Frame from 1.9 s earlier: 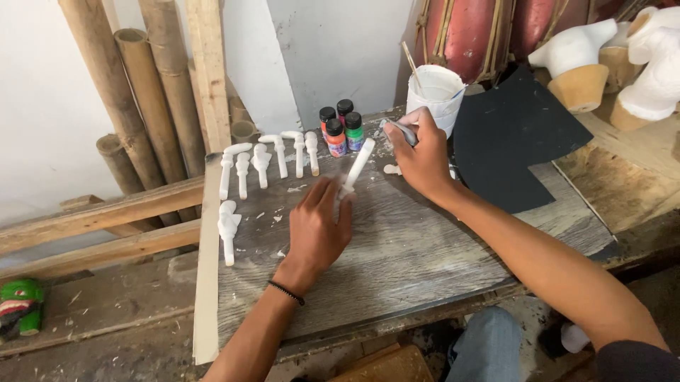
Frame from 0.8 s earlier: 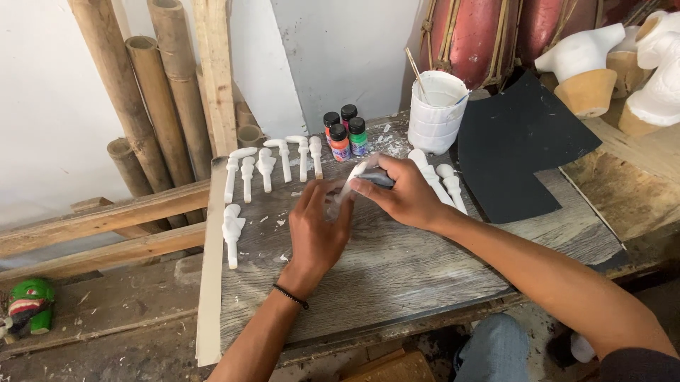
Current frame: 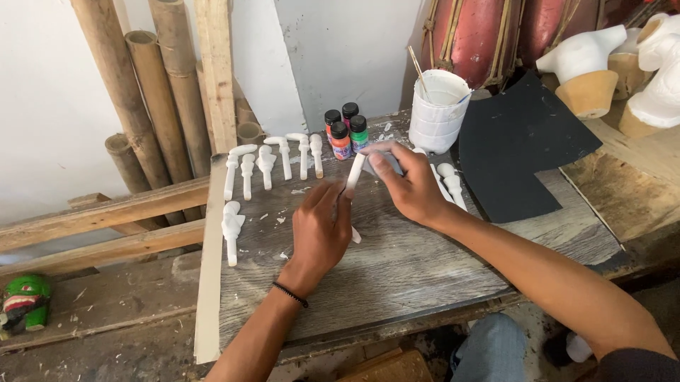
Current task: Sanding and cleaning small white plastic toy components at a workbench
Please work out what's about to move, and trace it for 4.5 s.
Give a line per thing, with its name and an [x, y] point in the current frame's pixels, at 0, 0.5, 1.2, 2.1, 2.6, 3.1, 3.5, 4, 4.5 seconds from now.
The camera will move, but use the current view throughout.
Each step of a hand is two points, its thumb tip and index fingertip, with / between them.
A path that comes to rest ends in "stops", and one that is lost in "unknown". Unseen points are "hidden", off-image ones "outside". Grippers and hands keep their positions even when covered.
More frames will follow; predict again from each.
left hand: [346, 189]/[350, 185] [354, 196]/[353, 192] stops
right hand: [374, 154]/[361, 151] [368, 155]/[363, 159] [378, 155]/[387, 180] [363, 163]/[371, 179] [365, 160]/[378, 181] [372, 155]/[385, 184] [365, 161]/[376, 185] [375, 156]/[388, 189] [377, 152]/[385, 182]

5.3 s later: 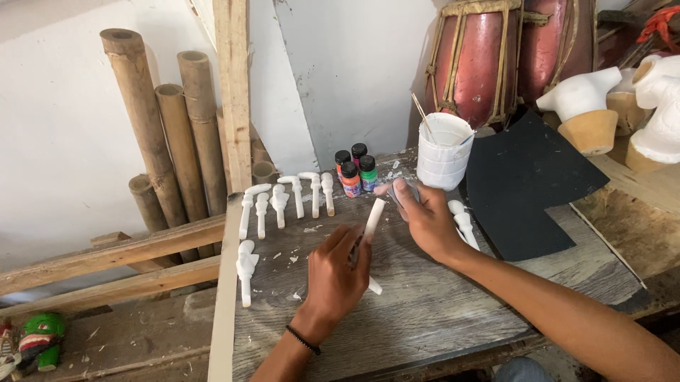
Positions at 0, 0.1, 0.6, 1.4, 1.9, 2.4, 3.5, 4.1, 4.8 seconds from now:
white toy arm with long shaft and bent hand: [369, 235] [368, 233] [382, 222] [368, 214] [367, 216] [367, 219] [359, 206] [374, 216] [373, 224]
small folded gray sandpaper: [403, 194] [397, 199] [411, 183] [381, 212] [380, 216] [379, 218] [396, 191] [391, 203] [383, 211]
left hand: [366, 237]/[368, 232] [365, 237]/[369, 236] [382, 248]/[370, 223] [361, 232]/[363, 222] [355, 232]/[363, 227] [358, 236]/[368, 236] [348, 229]/[344, 215] [367, 238]/[368, 220] [374, 244]/[376, 240]
right hand: [399, 183]/[375, 194] [388, 197]/[368, 195] [402, 178]/[390, 190] [366, 212]/[391, 232] [362, 215]/[395, 235] [364, 213]/[391, 238] [388, 184]/[393, 208] [371, 199]/[393, 220] [363, 207]/[375, 228]

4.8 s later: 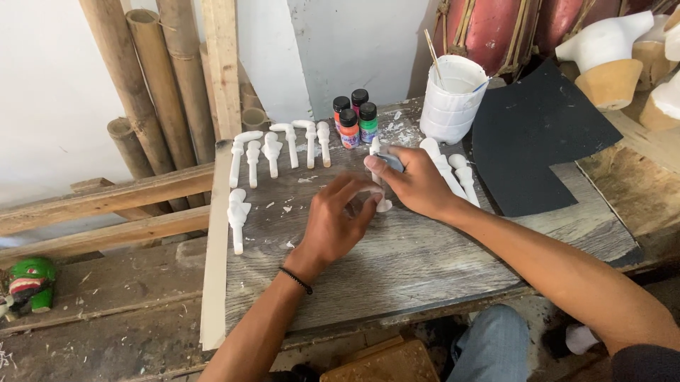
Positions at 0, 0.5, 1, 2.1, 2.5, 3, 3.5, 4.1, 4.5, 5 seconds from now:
white toy arm with long shaft and bent hand: [377, 175] [377, 175] [376, 173] [362, 164] [371, 165] stops
left hand: [377, 196]/[380, 192] [379, 194]/[385, 190] [378, 195]/[371, 188] [376, 197]/[354, 170] [381, 198]/[367, 167] stops
right hand: [368, 156]/[379, 179] [368, 153]/[387, 180] [371, 156]/[389, 183] [366, 164]/[377, 184] [377, 158]/[396, 180] [371, 163]/[395, 184] [367, 169]/[392, 192] [377, 156]/[401, 189] stops

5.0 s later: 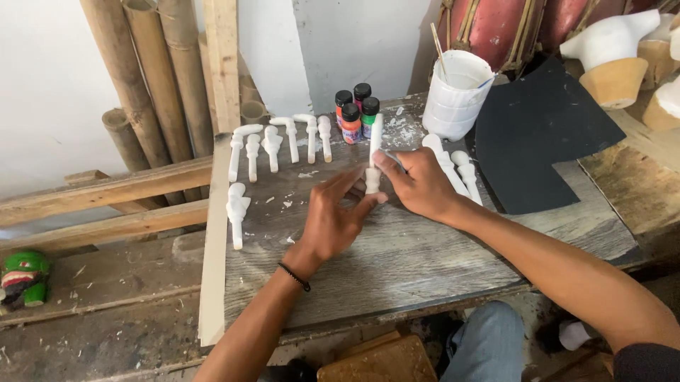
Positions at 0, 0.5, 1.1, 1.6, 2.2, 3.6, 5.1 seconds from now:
small folded gray sandpaper: [390, 161] [387, 166] [387, 165] [385, 166] [389, 164] [402, 146] [391, 164]
left hand: [385, 193]/[367, 163] [377, 193]/[363, 161] [379, 192]/[364, 163] [375, 193]/[365, 172] [380, 193]/[370, 166] [380, 187]/[379, 168] [378, 180]/[369, 155]
right hand: [378, 155]/[405, 185] [370, 163]/[399, 190] [371, 162]/[402, 190] [368, 162]/[398, 189] [373, 155]/[402, 187] [382, 135]/[395, 167] [373, 156]/[383, 191]

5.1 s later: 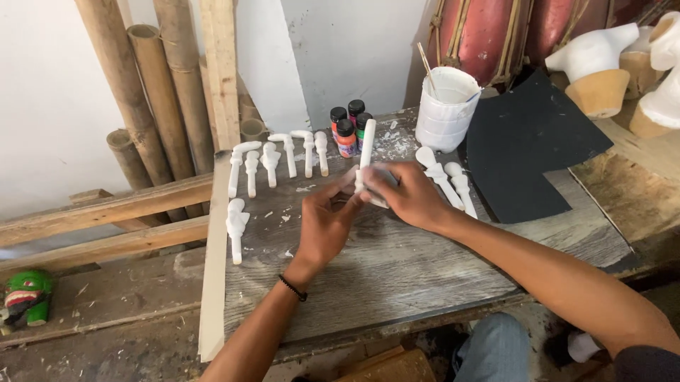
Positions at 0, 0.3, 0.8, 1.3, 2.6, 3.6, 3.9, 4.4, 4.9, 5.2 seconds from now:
white toy arm with long shaft and bent hand: [362, 172] [363, 172] [351, 160] [338, 158] [362, 170] [372, 160] [372, 163] [371, 164] stops
small folded gray sandpaper: [382, 176] [385, 169] [393, 162] [385, 164] [372, 178] [382, 163] [374, 170] [377, 171] [377, 178] [381, 172]
left hand: [371, 192]/[361, 168] [366, 195]/[359, 170] [354, 187]/[348, 164] [334, 181]/[342, 168] [359, 188]/[364, 183] [370, 200]/[357, 171] [367, 196]/[358, 183] [368, 199]/[361, 191] [370, 199]/[361, 193] [362, 196]/[354, 190]
right hand: [365, 169]/[376, 202] [370, 161]/[393, 195] [394, 131]/[395, 183] [381, 147]/[387, 173] [360, 181]/[371, 194] [356, 165]/[366, 185] [359, 173]/[370, 193] [371, 172]/[382, 192] [358, 177]/[375, 192] [371, 172]/[382, 195]

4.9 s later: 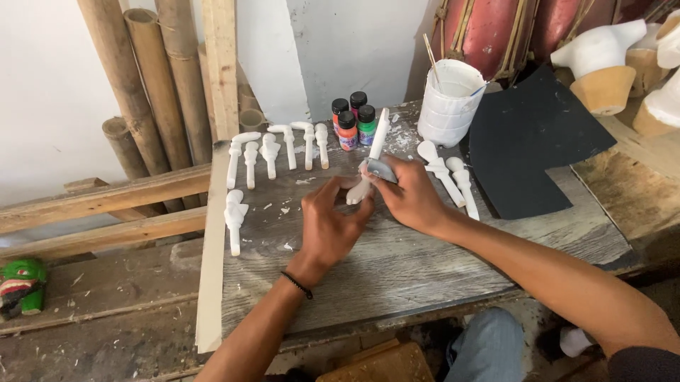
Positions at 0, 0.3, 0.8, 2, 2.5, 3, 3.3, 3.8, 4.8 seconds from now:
small folded gray sandpaper: [380, 170] [385, 164] [381, 164] [378, 167] [396, 150] [393, 147] [376, 169] stops
right hand: [360, 168]/[378, 184] [373, 164]/[385, 187] [373, 168]/[381, 186] [353, 166]/[371, 191] [385, 146]/[395, 179] [379, 146]/[390, 178] [363, 173]/[369, 183] [364, 173]/[370, 187] [359, 163]/[367, 187]

